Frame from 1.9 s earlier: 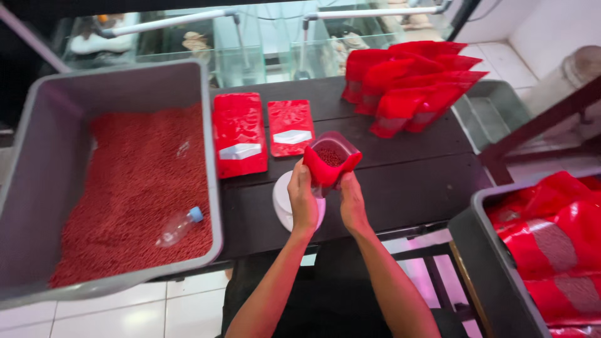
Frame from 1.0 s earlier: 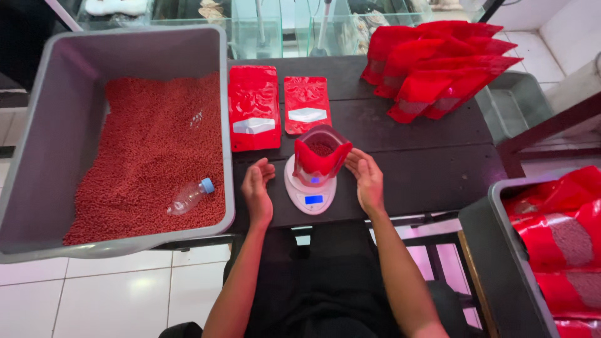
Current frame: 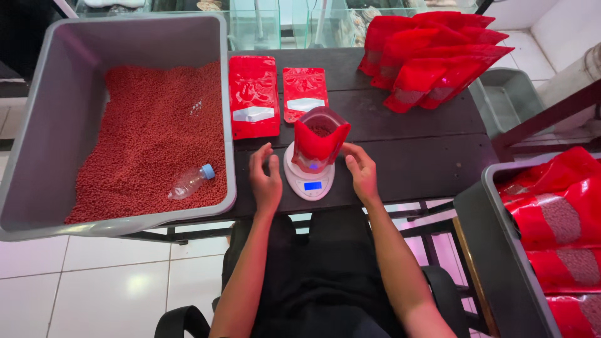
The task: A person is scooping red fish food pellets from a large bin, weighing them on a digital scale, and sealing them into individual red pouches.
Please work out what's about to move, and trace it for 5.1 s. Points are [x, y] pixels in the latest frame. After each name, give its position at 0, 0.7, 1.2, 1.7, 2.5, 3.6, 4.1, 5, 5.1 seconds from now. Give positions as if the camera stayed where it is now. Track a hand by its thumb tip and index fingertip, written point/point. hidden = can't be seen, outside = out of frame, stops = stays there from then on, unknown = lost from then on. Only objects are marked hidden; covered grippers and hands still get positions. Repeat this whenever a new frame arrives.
red pouch with clear window: [318, 141] [277, 149] [264, 145] [263, 148] [316, 147] [333, 159] [333, 159] [309, 148] [294, 149]
left hand: [313, 173]/[308, 152] [275, 158]/[273, 146] [253, 162]/[248, 146] [257, 163]/[249, 146] [315, 163]/[309, 140] [277, 166]/[281, 156] [278, 167]/[282, 157] [306, 166]/[297, 148] [291, 164]/[282, 148]
right hand: [347, 172]/[347, 167] [309, 172]/[326, 132] [289, 158]/[299, 111] [291, 157]/[302, 113] [323, 183]/[332, 168] [367, 168]/[361, 153] [360, 171]/[357, 156] [339, 170]/[341, 164] [316, 180]/[333, 155]

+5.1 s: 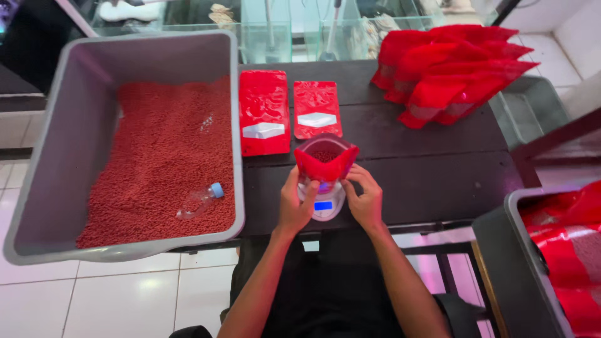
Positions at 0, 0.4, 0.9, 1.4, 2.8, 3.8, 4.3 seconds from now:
red pouch with clear window: [325, 163] [267, 159] [287, 159] [307, 162] [371, 170] [371, 170] [418, 190]
left hand: [321, 177]/[312, 159] [298, 180]/[287, 162] [297, 181]/[287, 161] [301, 182]/[287, 167] [305, 177]/[304, 161] [348, 177]/[344, 155] [403, 183]/[407, 177]
right hand: [344, 196]/[363, 172] [324, 186]/[348, 148] [318, 177]/[332, 134] [325, 184]/[342, 150] [410, 189]/[401, 170] [375, 189]/[383, 168] [430, 195]/[431, 188]

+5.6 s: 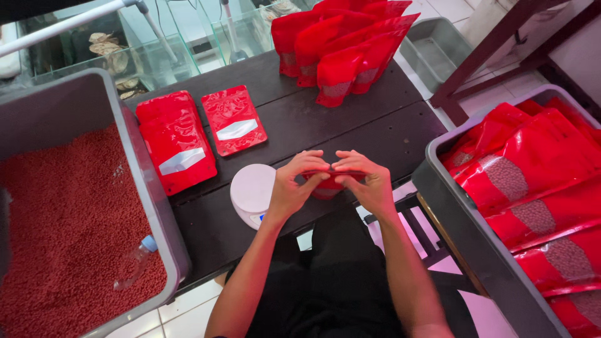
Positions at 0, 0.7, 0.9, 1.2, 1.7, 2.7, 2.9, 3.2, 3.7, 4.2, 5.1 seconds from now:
red pouch with clear window: [330, 181] [327, 182] [328, 182] [326, 185] [330, 183] [335, 186] [338, 179] [346, 139] [374, 65] [392, 50] [337, 101]
left hand: [330, 171]/[330, 169] [323, 174]/[324, 170] [320, 176]/[322, 164] [321, 174]/[326, 167] [333, 173]/[333, 171] [331, 195]/[320, 158] [333, 175]/[320, 148] [342, 137]/[325, 128] [356, 104]/[340, 97] [358, 108]/[349, 96] [335, 143]/[336, 131]
right hand: [334, 171]/[337, 169] [343, 175]/[344, 172] [351, 178]/[351, 173] [352, 173]/[354, 172] [332, 176]/[336, 172] [330, 201]/[338, 169] [329, 179]/[341, 154] [339, 139]/[349, 122] [361, 108]/[384, 84] [363, 104]/[383, 82] [341, 145]/[343, 129]

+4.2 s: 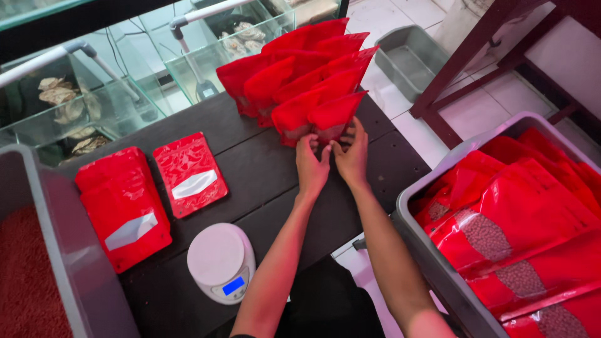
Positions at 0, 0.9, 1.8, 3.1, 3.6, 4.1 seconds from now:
red pouch with clear window: [335, 117] [263, 211] stops
red pouch with clear window: [190, 174] [190, 174] [191, 179] [191, 256] [199, 259] [171, 253]
left hand: [324, 152]/[313, 140] [302, 194]/[302, 181] [167, 262]/[159, 251] [175, 299]/[159, 275] [182, 295]/[163, 278] [185, 297]/[163, 281]
right hand: [329, 145]/[348, 122] [309, 195]/[309, 178] [197, 205]/[196, 202] [178, 330]/[171, 277] [198, 288]/[187, 284] [208, 281]/[205, 284]

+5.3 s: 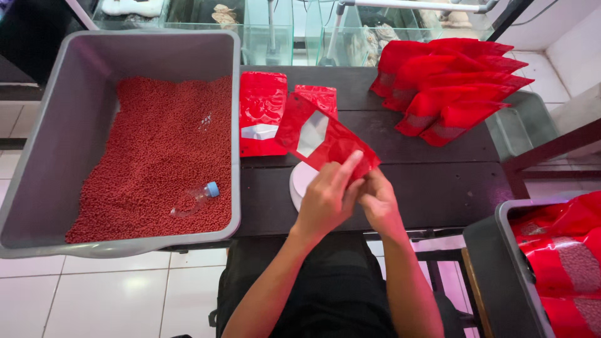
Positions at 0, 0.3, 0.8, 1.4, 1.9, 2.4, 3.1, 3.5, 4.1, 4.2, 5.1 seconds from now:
red pouch with clear window: [326, 139] [342, 155] [343, 166] [349, 158] [320, 159] [228, 153] [15, 145] [4, 153] [63, 147] [85, 139] [121, 162]
clear bottle scoop with blue cap: [195, 199] [195, 199] [195, 199] [195, 199] [195, 199] [195, 199] [195, 199] [116, 205] [82, 197] [89, 193] [83, 133]
left hand: [304, 147]/[284, 125] [299, 145]/[291, 132] [294, 153]/[297, 156] [340, 190]/[348, 149] [348, 189]/[310, 130] [207, 158]/[111, 117] [92, 159]/outside [89, 160]/outside [119, 170]/[32, 138] [135, 174]/[58, 136] [138, 175]/[77, 140]
right hand: [365, 190]/[364, 164] [363, 198]/[360, 178] [384, 185]/[374, 180] [332, 200]/[334, 182] [321, 194]/[337, 145] [239, 173]/[215, 128] [214, 193]/[215, 183] [173, 146]/[152, 132] [198, 163]/[189, 152] [198, 142]/[193, 129] [172, 107]/[169, 100]

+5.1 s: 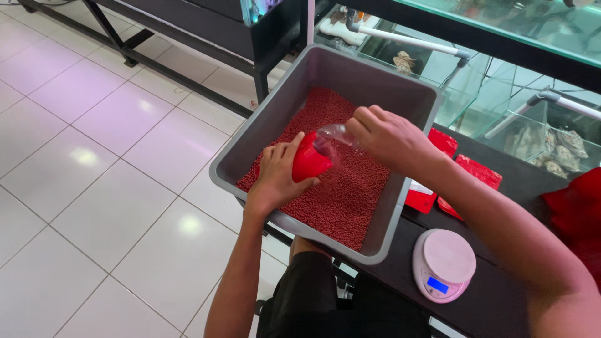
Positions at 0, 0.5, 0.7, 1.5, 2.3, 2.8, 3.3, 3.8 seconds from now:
red pouch with clear window: [311, 157] [312, 145] [319, 143] [317, 160] [315, 155] [312, 160] [309, 154] [311, 154]
clear bottle scoop with blue cap: [338, 138] [340, 169] [340, 190] [348, 148] [355, 202] [366, 140] [351, 133] [343, 202]
left hand: [317, 173]/[292, 127] [318, 171]/[291, 125] [321, 176]/[297, 128] [323, 186]/[305, 133] stops
right hand: [359, 129]/[361, 123] [345, 210]/[341, 195] [373, 185]/[368, 164] [378, 141]/[374, 132] [386, 166]/[382, 146] [365, 142]/[353, 121] [349, 215]/[339, 200] [380, 168]/[379, 153]

